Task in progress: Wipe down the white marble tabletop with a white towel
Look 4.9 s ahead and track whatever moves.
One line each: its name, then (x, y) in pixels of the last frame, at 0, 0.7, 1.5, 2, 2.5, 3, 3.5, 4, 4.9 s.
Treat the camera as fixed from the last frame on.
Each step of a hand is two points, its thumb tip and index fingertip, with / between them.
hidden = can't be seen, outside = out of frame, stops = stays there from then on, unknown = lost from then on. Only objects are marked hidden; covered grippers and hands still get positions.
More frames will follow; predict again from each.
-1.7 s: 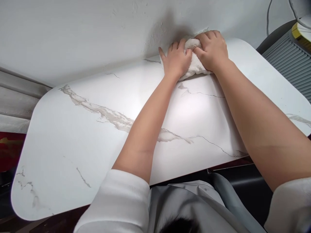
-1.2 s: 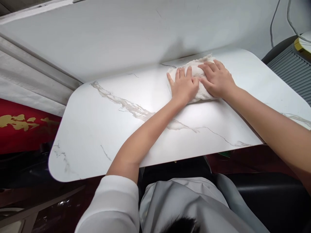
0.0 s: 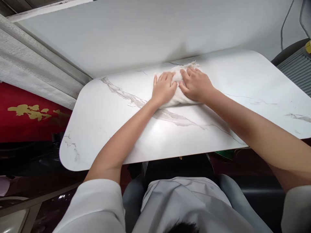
white towel: (178, 85) (174, 70) (174, 129) (158, 122) (145, 84) (145, 74) (144, 81) (148, 126) (118, 103)
left hand: (173, 83)/(177, 74) (172, 63)/(173, 55) (167, 126)/(167, 111) (152, 119)/(152, 106) (141, 81)/(142, 73) (142, 66)/(141, 61) (139, 76)/(140, 69) (140, 123)/(142, 109) (113, 98)/(116, 90)
right hand: (180, 82)/(180, 72) (175, 61)/(177, 57) (175, 127)/(173, 109) (158, 119)/(155, 103) (144, 79)/(144, 74) (143, 68)/(142, 64) (141, 74)/(143, 68) (148, 123)/(142, 108) (118, 99)/(118, 93)

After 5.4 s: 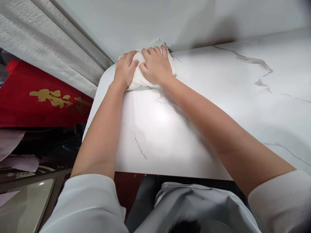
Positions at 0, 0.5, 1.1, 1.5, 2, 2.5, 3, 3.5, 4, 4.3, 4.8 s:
white towel: (141, 69) (140, 66) (122, 102) (113, 134) (110, 136) (113, 95) (119, 76) (123, 73) (130, 107) (144, 141) (156, 128)
left hand: (135, 62)/(138, 53) (133, 58)/(137, 49) (117, 94)/(119, 83) (105, 128)/(108, 111) (99, 130)/(102, 114) (105, 93)/(106, 81) (112, 72)/(111, 62) (116, 69)/(114, 59) (124, 100)/(126, 87) (135, 134)/(137, 116) (150, 122)/(152, 107)
right hand: (132, 58)/(141, 57) (137, 61)/(136, 50) (121, 102)/(121, 85) (109, 138)/(109, 117) (103, 136)/(103, 119) (110, 90)/(113, 83) (117, 70)/(118, 64) (120, 60)/(126, 63) (134, 103)/(133, 91) (148, 143)/(146, 122) (157, 124)/(157, 109)

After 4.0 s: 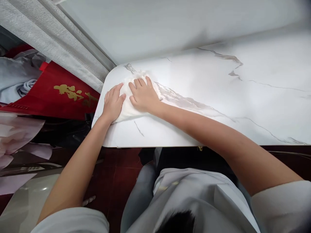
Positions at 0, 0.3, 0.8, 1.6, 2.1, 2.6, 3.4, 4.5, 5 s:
white towel: (130, 99) (141, 124) (151, 114) (157, 66) (158, 64) (165, 79) (198, 124) (200, 58) (203, 64)
left hand: (125, 93)/(126, 83) (134, 118)/(136, 104) (146, 109)/(147, 97) (153, 57)/(152, 54) (152, 58)/(152, 52) (160, 75)/(162, 65) (193, 118)/(194, 101) (205, 47)/(200, 39) (199, 58)/(197, 49)
right hand: (133, 94)/(132, 86) (144, 124)/(142, 108) (151, 110)/(151, 99) (155, 55)/(156, 55) (160, 54)/(158, 54) (169, 72)/(165, 68) (202, 119)/(194, 102) (201, 43)/(200, 45) (207, 54)/(203, 49)

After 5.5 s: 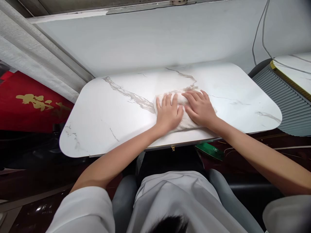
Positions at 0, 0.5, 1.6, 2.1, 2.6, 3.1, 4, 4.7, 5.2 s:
white towel: (184, 111) (201, 126) (196, 75) (196, 75) (211, 98) (244, 125) (242, 89) (232, 74) (238, 84)
left hand: (179, 106)/(176, 95) (201, 125)/(195, 109) (197, 65)/(192, 63) (198, 67)/(194, 62) (210, 94)/(208, 84) (246, 126)/(243, 109) (242, 84)/(240, 78) (231, 67)/(229, 61) (238, 80)/(236, 73)
right hand: (186, 105)/(181, 96) (204, 122)/(198, 110) (199, 67)/(196, 63) (200, 68)/(197, 63) (214, 93)/(210, 85) (253, 125)/(246, 109) (246, 82)/(241, 75) (233, 65)/(231, 61) (244, 81)/(242, 73)

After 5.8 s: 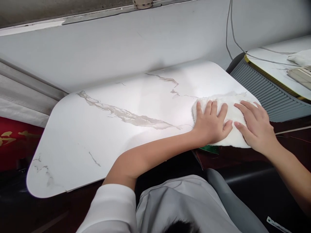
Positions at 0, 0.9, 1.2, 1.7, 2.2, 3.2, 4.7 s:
white towel: (228, 122) (202, 94) (189, 78) (184, 73) (183, 76) (187, 122) (160, 84)
left hand: (229, 120)/(224, 104) (199, 90)/(198, 81) (187, 73)/(186, 68) (185, 65)/(183, 61) (180, 73)/(179, 65) (184, 120)/(182, 106) (156, 83)/(156, 74)
right hand: (235, 122)/(233, 103) (205, 88)/(203, 81) (192, 74)/(192, 69) (186, 66)/(185, 62) (186, 70)/(186, 66) (190, 116)/(187, 105) (163, 80)/(159, 72)

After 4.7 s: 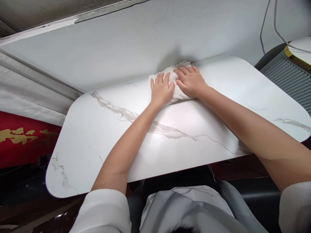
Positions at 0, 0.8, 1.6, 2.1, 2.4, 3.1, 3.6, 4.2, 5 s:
white towel: (174, 84) (182, 146) (151, 99) (144, 85) (144, 85) (144, 144) (138, 155) (117, 103) (115, 91)
left hand: (170, 83)/(170, 73) (181, 148)/(177, 128) (144, 98)/(147, 89) (139, 80)/(141, 74) (139, 81)/(141, 74) (136, 143)/(137, 126) (131, 154)/(133, 135) (112, 102)/(115, 92) (109, 86)/(110, 79)
right hand: (177, 80)/(173, 71) (187, 146)/(182, 126) (151, 95)/(150, 88) (139, 77)/(143, 74) (139, 78)/(143, 75) (146, 147)/(140, 131) (139, 159)/(131, 140) (116, 102)/(113, 92) (107, 86)/(114, 83)

